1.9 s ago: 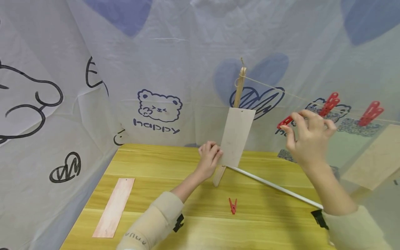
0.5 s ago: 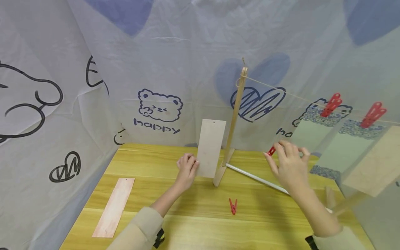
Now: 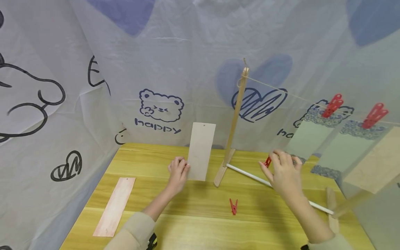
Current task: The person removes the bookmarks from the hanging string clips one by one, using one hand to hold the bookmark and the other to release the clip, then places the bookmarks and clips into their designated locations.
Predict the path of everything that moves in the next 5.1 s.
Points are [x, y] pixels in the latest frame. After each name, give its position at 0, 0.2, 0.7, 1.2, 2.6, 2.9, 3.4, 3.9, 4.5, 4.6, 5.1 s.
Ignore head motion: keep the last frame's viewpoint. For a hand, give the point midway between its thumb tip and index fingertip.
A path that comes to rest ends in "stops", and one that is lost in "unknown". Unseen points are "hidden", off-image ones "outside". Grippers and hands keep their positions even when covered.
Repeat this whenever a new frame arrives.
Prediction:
pale wooden bookmark: [200, 152] [195, 153] [182, 157] [167, 164] [133, 186] [129, 192] [127, 198] [124, 202] stops
red clothespin: [268, 162] [266, 166] [262, 177] [259, 184] [252, 201] [252, 203] [252, 206] [251, 207] [250, 207] [250, 207] hidden
left hand: [189, 164] [185, 166] [172, 169] [158, 175] [125, 194] [120, 197] [116, 201] [114, 205] stops
right hand: [260, 158] [259, 162] [253, 172] [251, 179] [244, 195] stops

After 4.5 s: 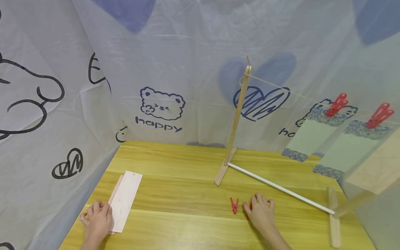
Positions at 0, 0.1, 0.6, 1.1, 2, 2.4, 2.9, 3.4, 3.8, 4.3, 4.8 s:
left hand: [113, 204] [112, 205] [113, 205] [113, 205] [113, 206] [114, 207] [114, 206] [114, 206] [114, 205] [124, 195] [145, 182]
right hand: [244, 197] [243, 197] [243, 197] [242, 197] [240, 197] [240, 196] [240, 196] [242, 195] [243, 193] [243, 189] [248, 182]

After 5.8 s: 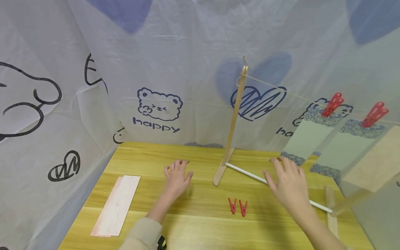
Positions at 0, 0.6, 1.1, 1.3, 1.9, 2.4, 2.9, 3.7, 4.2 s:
left hand: [190, 164] [221, 161] [240, 156] [245, 155] [258, 151] [267, 148] [281, 146] [285, 143] [284, 143]
right hand: [263, 164] [282, 148] [300, 132] [308, 126] [322, 111] [330, 100] [334, 97] [328, 94] unknown

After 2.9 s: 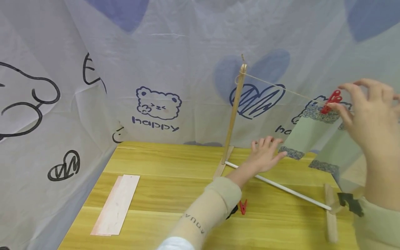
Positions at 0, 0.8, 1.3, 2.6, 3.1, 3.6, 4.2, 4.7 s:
green bookmark with blue patterned ends: [308, 131] [308, 131] [307, 132] [307, 135] [307, 136] [305, 135] [301, 134] [298, 134]
red clothespin: [332, 101] [332, 102] hidden [332, 103] [334, 102] [337, 99] [343, 95] [347, 94]

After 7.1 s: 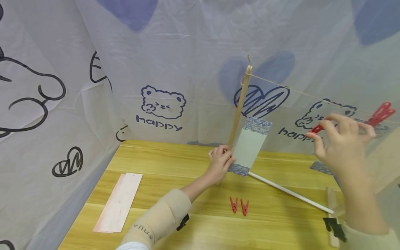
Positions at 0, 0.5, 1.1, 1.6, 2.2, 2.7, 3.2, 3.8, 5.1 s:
green bookmark with blue patterned ends: [248, 147] [238, 151] [216, 155] [200, 157] [185, 163] [173, 168] [161, 174] [149, 179] [134, 192]
red clothespin: [317, 129] [307, 141] [296, 153] [288, 162] [283, 173] [278, 180] [274, 186] [270, 194] [262, 206]
left hand: [231, 158] [221, 162] [204, 166] [191, 168] [176, 173] [164, 178] [153, 184] [142, 189] [126, 197]
right hand: [308, 129] [298, 140] [287, 151] [279, 161] [273, 170] [269, 176] [266, 183] [261, 189] [254, 200]

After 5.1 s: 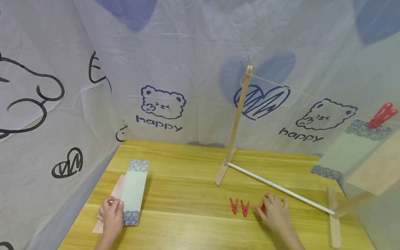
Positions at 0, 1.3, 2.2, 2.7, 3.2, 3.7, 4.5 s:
green bookmark with blue patterned ends: [134, 192] [127, 201] stops
left hand: [125, 198] [118, 205] stops

